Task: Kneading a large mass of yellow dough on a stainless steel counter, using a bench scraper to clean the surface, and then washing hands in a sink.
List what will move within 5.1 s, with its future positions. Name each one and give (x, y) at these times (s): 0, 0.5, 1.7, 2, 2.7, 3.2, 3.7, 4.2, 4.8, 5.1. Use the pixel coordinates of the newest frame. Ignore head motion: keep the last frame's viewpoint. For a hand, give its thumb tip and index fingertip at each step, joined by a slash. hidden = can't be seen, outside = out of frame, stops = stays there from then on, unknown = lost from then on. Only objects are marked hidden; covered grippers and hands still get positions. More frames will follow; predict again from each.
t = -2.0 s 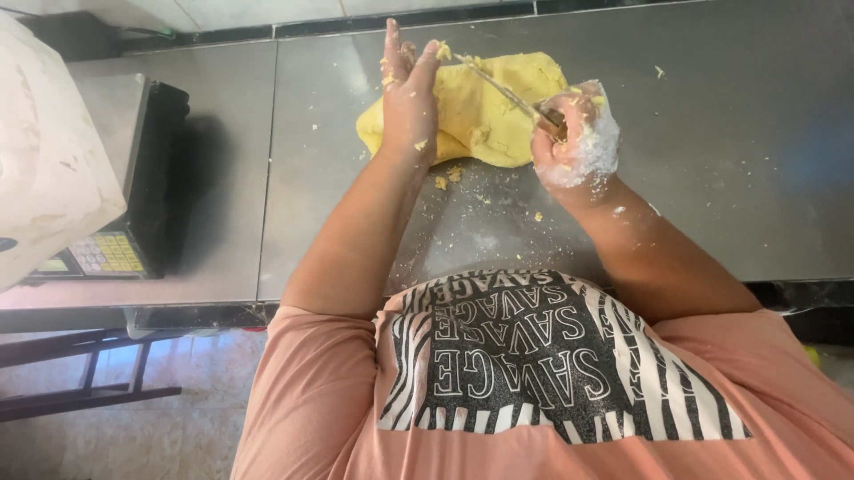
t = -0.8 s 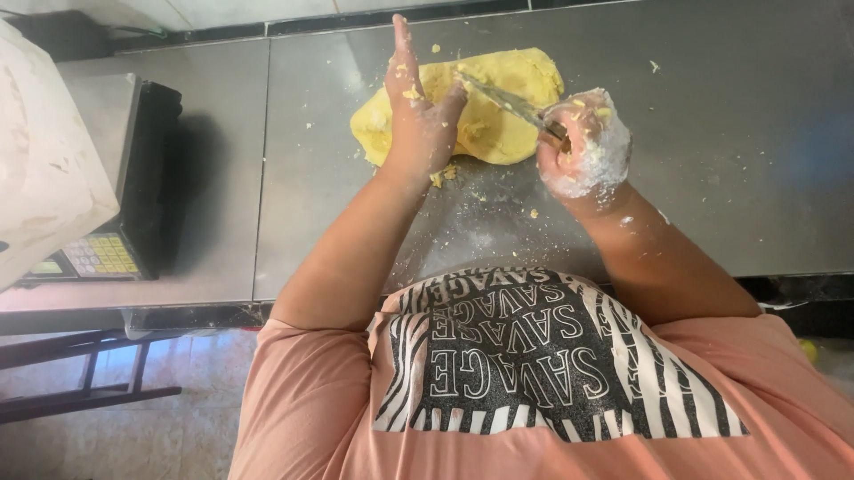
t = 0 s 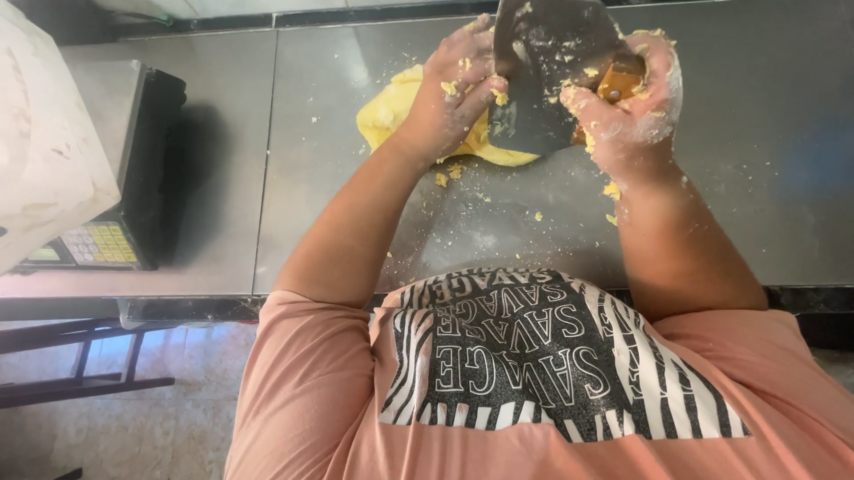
yellow dough: (447, 117) (473, 106) (478, 105) (466, 106) (480, 111) (491, 123) (506, 181) (485, 161) (478, 153) (490, 163)
metal bench scraper with wooden handle: (560, 77) (632, 66) (734, 84) (757, 114) (721, 114) stops
left hand: (499, 80)/(500, 45) (485, 136)/(488, 84) (419, 67)/(408, 51) (345, 75)/(353, 68) (411, 60)/(430, 56) (456, 99)/(450, 66) (508, 205)/(496, 136) (501, 166)/(482, 108) (478, 192)/(468, 119) (409, 132)/(401, 99)
right hand: (572, 93)/(611, 62) (665, 54)/(762, 2) (769, 79)/(832, 54) (814, 142)/(815, 90) (613, 38)/(609, 38) (522, 72)/(515, 52) (544, 209)/(546, 138) (496, 159)/(499, 113) (502, 168)/(511, 117) (614, 142)/(615, 121)

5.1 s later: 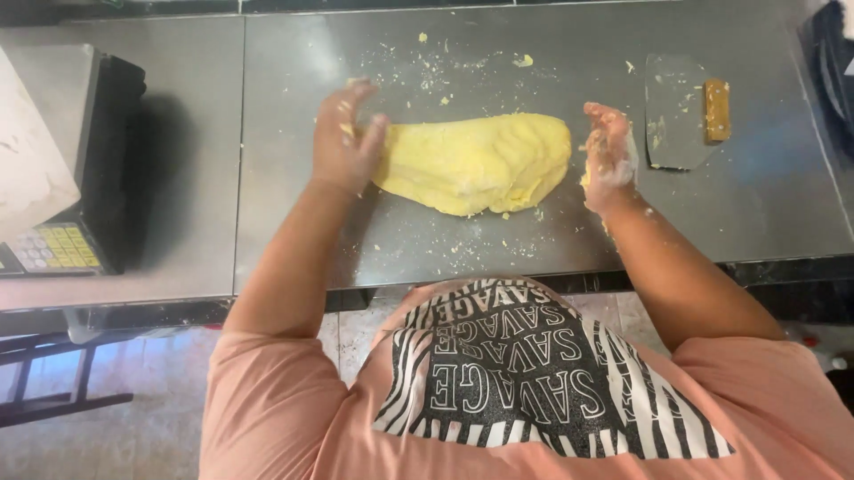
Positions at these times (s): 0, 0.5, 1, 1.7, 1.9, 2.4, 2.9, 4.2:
yellow dough: (470, 163) (452, 158) (391, 187) (376, 200) (353, 150) (366, 163) (388, 179) (399, 183)
left hand: (390, 132)/(381, 98) (367, 169)/(364, 139) (290, 107)/(328, 91) (395, 233)/(372, 164) (346, 115)/(314, 82) (366, 170)/(334, 125) (366, 157)/(356, 144) (333, 155)/(329, 114)
right hand: (590, 143)/(592, 122) (488, 87)/(479, 80) (321, 248)/(307, 186) (409, 249)/(405, 179) (345, 123)/(344, 77) (386, 178)/(376, 115) (362, 179)/(360, 148) (422, 197)/(415, 162)

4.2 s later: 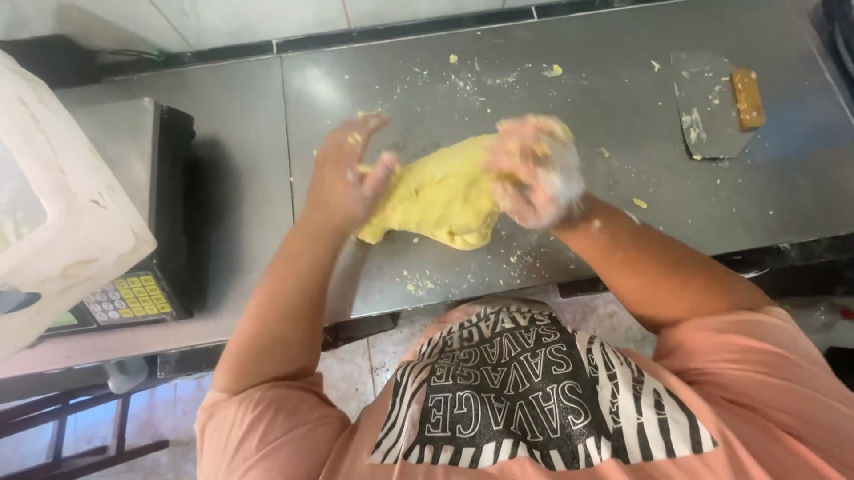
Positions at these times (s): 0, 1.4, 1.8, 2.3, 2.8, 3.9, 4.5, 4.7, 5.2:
yellow dough: (451, 189) (464, 146) (452, 139) (410, 154) (451, 181) (467, 194) (391, 166) (393, 170) (403, 168)
metal bench scraper with wooden handle: (715, 104) (715, 104) (715, 104) (715, 104) (715, 104) (694, 59) (479, 124) (531, 73) (457, 82)
left hand: (396, 167)/(388, 128) (500, 139)/(455, 84) (396, 102)/(391, 67) (307, 104)/(325, 97) (397, 140)/(396, 121) (552, 211)/(547, 164) (370, 162)/(375, 132) (386, 190)/(385, 151) (403, 204)/(374, 148)
right hand: (491, 198)/(481, 164) (651, 85)/(593, 80) (510, 102)/(508, 95) (366, 228)/(357, 167) (643, 135)/(655, 111) (690, 48)/(720, 16) (466, 115)/(482, 61) (520, 72)/(547, 37) (450, 81)/(467, 38)

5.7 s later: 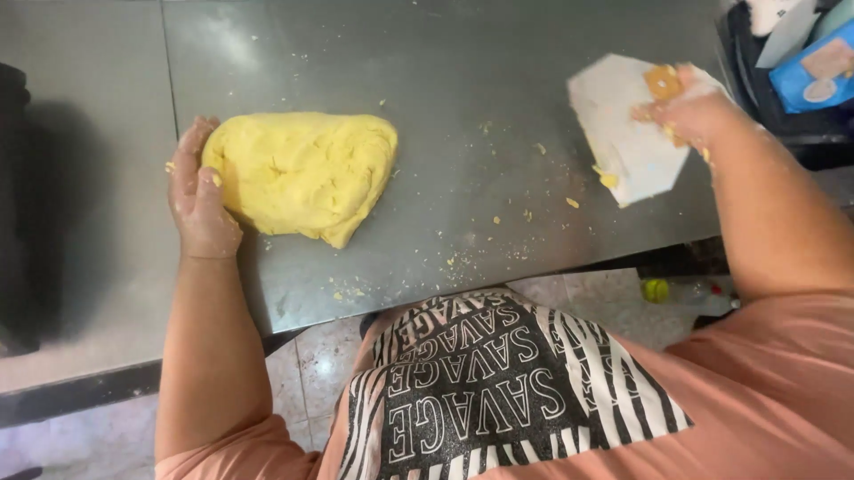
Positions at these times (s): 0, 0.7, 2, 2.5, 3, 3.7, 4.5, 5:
yellow dough: (300, 173) (313, 158) (328, 152) (435, 154) (460, 153) (471, 156) (486, 151) (469, 161)
metal bench scraper with wooden handle: (630, 127) (452, 103) (504, 125) (599, 83) (647, 68) (666, 84) (720, 68) (704, 144)
left hand: (204, 174)/(200, 126) (243, 177)/(222, 125) (224, 140)/(237, 109) (577, 190)/(547, 88) (576, 191)/(537, 116) (619, 159)/(619, 95) (543, 188)/(525, 124) (276, 192)/(215, 178)
right hand: (627, 112)/(658, 75) (471, 93)/(476, 74) (521, 114)/(537, 93) (616, 88)/(640, 62) (650, 101)/(687, 63) (674, 96)/(702, 58) (735, 82)/(761, 59) (727, 138)/(737, 133)

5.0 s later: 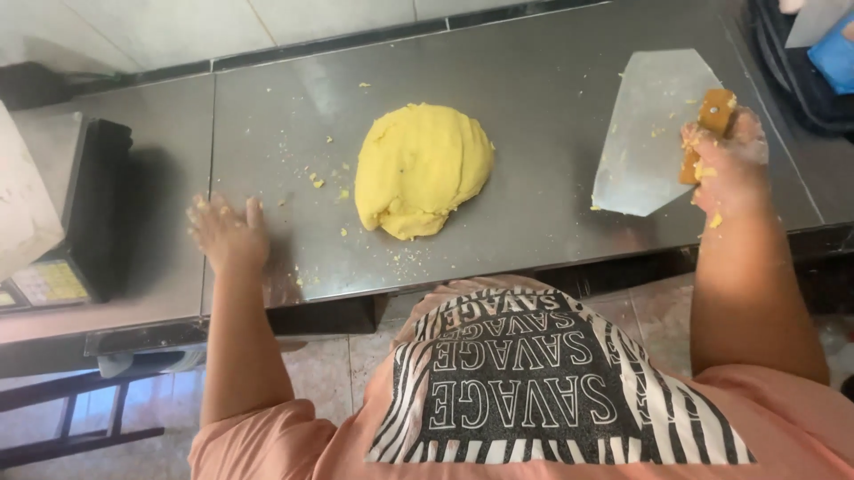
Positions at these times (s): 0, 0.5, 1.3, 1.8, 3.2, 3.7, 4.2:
metal bench scraper with wooden handle: (660, 131) (640, 154) (563, 148) (581, 154) stops
left hand: (255, 196)/(220, 188) (312, 183)/(309, 153) (397, 166)/(394, 170) (393, 173)/(393, 170) (501, 211)/(491, 195) (441, 212)/(433, 205) (480, 217)/(476, 210)
right hand: (692, 122)/(709, 115) (668, 139)/(680, 134) (577, 130)/(598, 113) (595, 139)/(614, 129) (751, 168)/(739, 166) outside outside

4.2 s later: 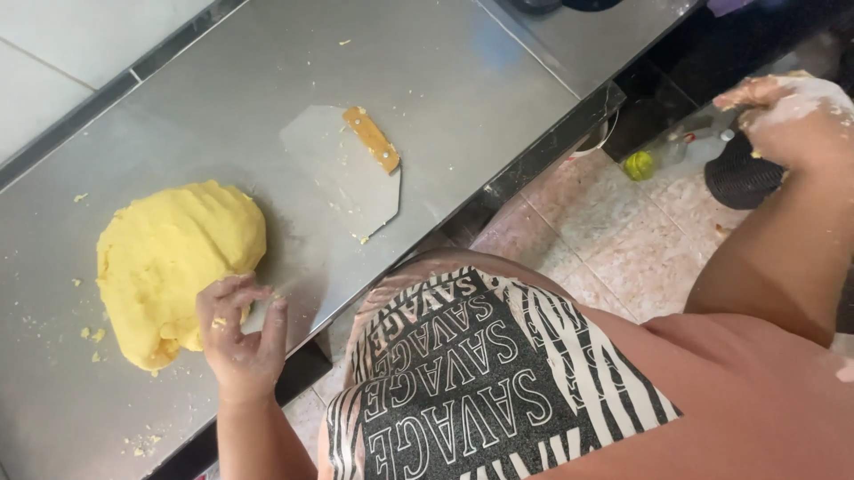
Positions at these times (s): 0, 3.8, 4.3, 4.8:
blue flour bag: hidden hidden outside (481, 46)
left hand: (273, 300)/(262, 298) (72, 319)/(11, 326) (126, 251)/(92, 223) (129, 357)/(110, 327)

